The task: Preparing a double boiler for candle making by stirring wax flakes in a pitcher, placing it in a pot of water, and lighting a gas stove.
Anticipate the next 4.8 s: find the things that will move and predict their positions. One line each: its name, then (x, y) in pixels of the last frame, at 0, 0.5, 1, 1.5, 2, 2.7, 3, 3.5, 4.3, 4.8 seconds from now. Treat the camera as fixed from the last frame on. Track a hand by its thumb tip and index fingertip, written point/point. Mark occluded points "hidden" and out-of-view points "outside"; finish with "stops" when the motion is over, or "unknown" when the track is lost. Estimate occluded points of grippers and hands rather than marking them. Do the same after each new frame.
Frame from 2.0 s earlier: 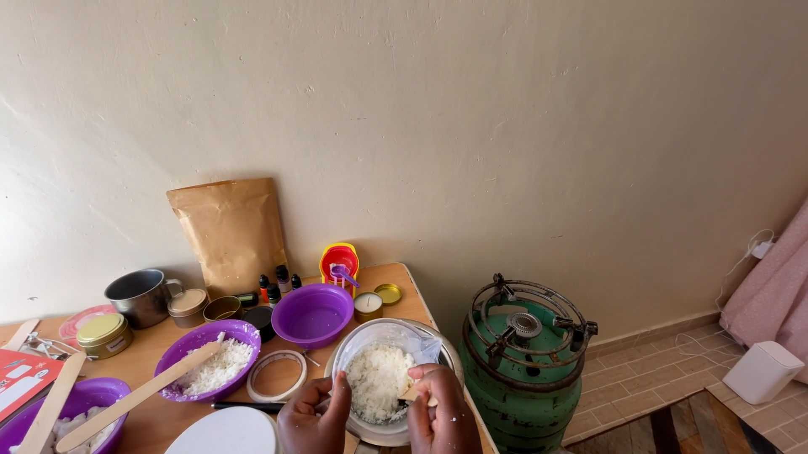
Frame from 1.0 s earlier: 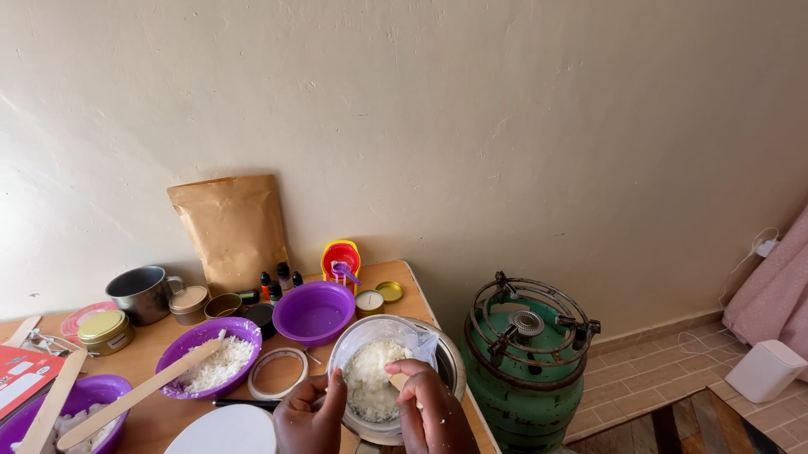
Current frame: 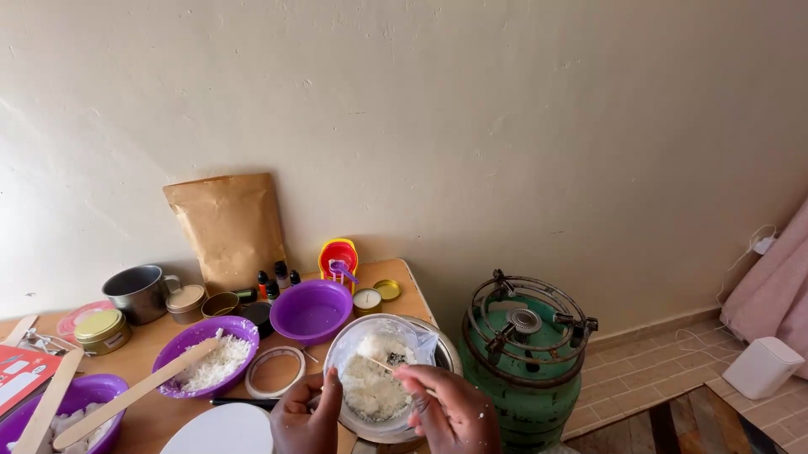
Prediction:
wooden stirring stick: (393, 371) (375, 388) (378, 396) (385, 403) (391, 409) (399, 406) (393, 403) (385, 412) (395, 425) (386, 400)
right hand: (412, 389)/(400, 367) (410, 392)/(387, 374) (390, 397)/(376, 376) (409, 396)/(399, 365) (419, 395)/(405, 370) (419, 402)/(402, 388) (416, 402)/(401, 384) (406, 407)/(387, 402) (424, 446)/(385, 423) (419, 446)/(384, 433)

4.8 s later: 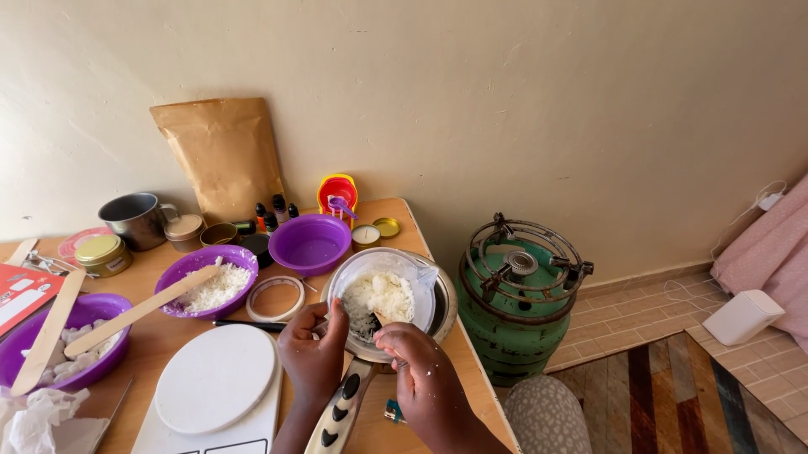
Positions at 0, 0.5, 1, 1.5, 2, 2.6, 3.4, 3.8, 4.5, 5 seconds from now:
clear plastic pitcher: (381, 298) (380, 297) (377, 293) (378, 292) (379, 293) (376, 293) (377, 291) (377, 291) (377, 278) (372, 280)
wooden stirring stick: (383, 320) (386, 324) (400, 343) (411, 324) (408, 325) (385, 296) (380, 332) (386, 324) (391, 308) (396, 289)
left hand: (337, 304)/(340, 319) (334, 304)/(340, 324) (330, 298)/(336, 308) (339, 302)/(337, 305) (339, 306)/(330, 301) (333, 308)/(336, 289) (329, 305)/(337, 329) (332, 303)/(337, 334) (351, 302)/(344, 292) (338, 301)/(337, 289)
right hand: (413, 362)/(379, 348) (411, 357)/(377, 345) (396, 339)/(383, 340) (405, 322)/(389, 319) (405, 323)/(391, 323) (398, 280)/(387, 283) (406, 347)/(384, 350) (407, 358)/(387, 367) (395, 326)/(386, 328) (412, 277)/(402, 291)

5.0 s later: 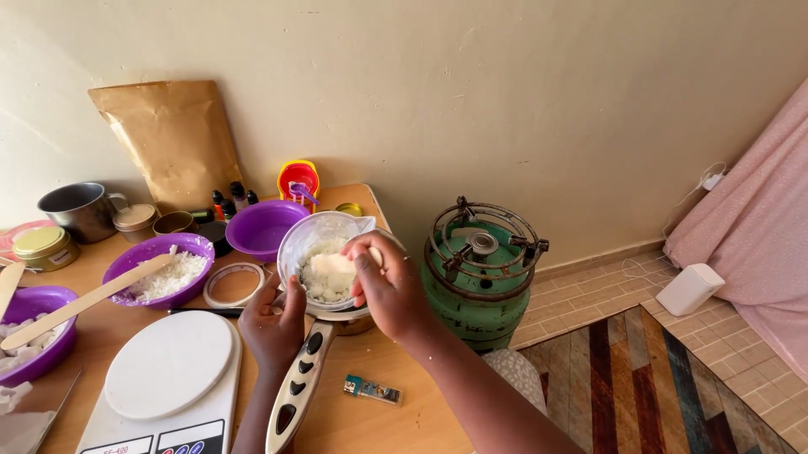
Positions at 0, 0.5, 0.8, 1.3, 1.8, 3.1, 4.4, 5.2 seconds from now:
wooden stirring stick: (343, 262) (331, 289) (331, 263) (326, 249) (355, 217) (371, 255) (348, 237) (337, 270)
left hand: (291, 280)/(292, 269) (291, 283)/(294, 274) (294, 285)/(299, 276) (294, 288)/(294, 270) (293, 289)/(294, 272) (295, 288)/(299, 308) (292, 287)/(302, 291) (288, 286)/(291, 314)
right hand: (358, 250)/(350, 264) (319, 295)/(322, 302) (334, 270)/(340, 271) (321, 248)/(327, 251) (354, 224)/(358, 224) (364, 257)/(364, 248) (341, 241)/(329, 230) (325, 275)/(320, 279)

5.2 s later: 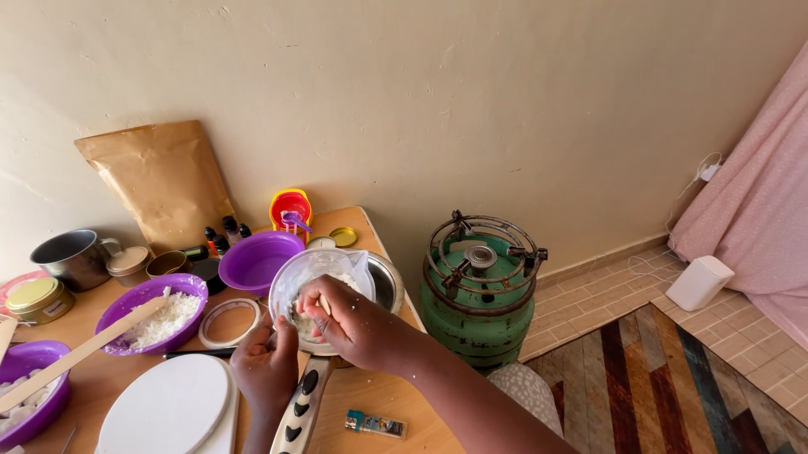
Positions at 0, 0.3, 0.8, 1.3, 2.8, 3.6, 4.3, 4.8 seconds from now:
wooden stirring stick: (324, 304) (323, 302) (320, 287) hidden (343, 307) (339, 313) (343, 293) (344, 291)
left hand: (280, 321)/(285, 349) (281, 322)/(292, 338) (283, 323)/(278, 302) (283, 323)/(279, 302) (283, 324)/(291, 323) (281, 324)/(291, 323) (285, 324)/(293, 323) (284, 326)/(289, 315)
right hand: (312, 310)/(308, 315) (304, 313)/(318, 310) (305, 299)/(331, 290) (334, 269)/(324, 251) (344, 296)/(352, 320) (349, 307)/(340, 330) (371, 290)/(359, 310) (391, 271)/(367, 293)

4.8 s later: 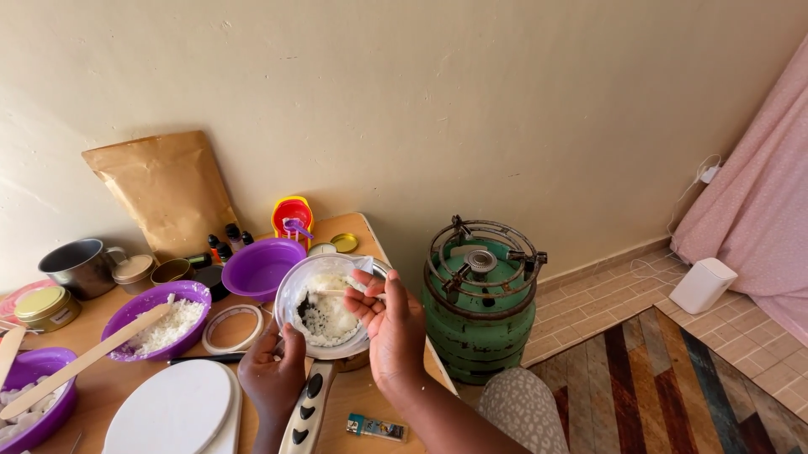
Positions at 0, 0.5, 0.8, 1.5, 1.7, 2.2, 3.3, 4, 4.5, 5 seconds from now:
wooden stirring stick: (346, 294) (350, 297) (347, 307) (342, 319) (336, 318) (331, 299) (328, 275) (332, 290) (353, 274) (353, 317)
left hand: (288, 329)/(292, 319) (282, 328)/(288, 317) (279, 325)/(294, 325) (279, 325)/(294, 329) (277, 325)/(296, 338) (280, 325)/(297, 334) (285, 326)/(296, 336) (284, 326)/(288, 314) stops
right hand: (391, 274)/(368, 296) (391, 256)/(356, 288) (351, 281)/(345, 330) (318, 323)/(333, 335) (326, 308)/(323, 325) (346, 299)/(338, 299) (328, 274)/(334, 276) (310, 299)/(323, 289) (354, 268)/(350, 293) (372, 271)/(364, 294)

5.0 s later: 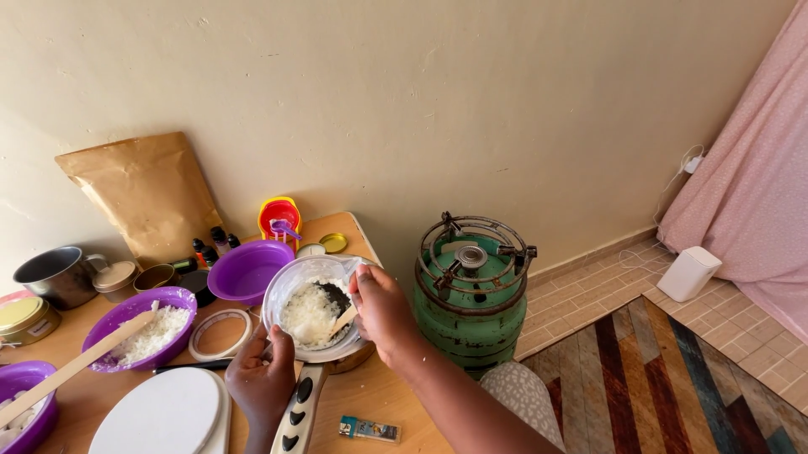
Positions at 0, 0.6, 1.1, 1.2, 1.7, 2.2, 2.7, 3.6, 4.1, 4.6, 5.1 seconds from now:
wooden stirring stick: (345, 318) (336, 318) (324, 329) (323, 327) (326, 322) (329, 318) (336, 308) (317, 307) (308, 308) (308, 298) (299, 293)
left hand: (276, 329)/(279, 318) (275, 329)/(288, 337) (275, 329)/(285, 324) (276, 329)/(284, 325) (277, 331)/(287, 332) (278, 330)/(282, 321) (275, 331)/(280, 321) (274, 330)/(284, 327) (275, 331)/(286, 338) (277, 330)/(286, 330) (277, 331)/(280, 316)
right hand: (363, 270)/(355, 294) (358, 300)/(338, 319) (358, 314)/(337, 326) (358, 314)/(339, 325) (362, 313)/(344, 326) (366, 314)/(345, 328) (360, 297)/(354, 309) (331, 288)/(315, 271) (313, 302)/(307, 310) (299, 305)/(304, 305) (302, 291)/(307, 291)

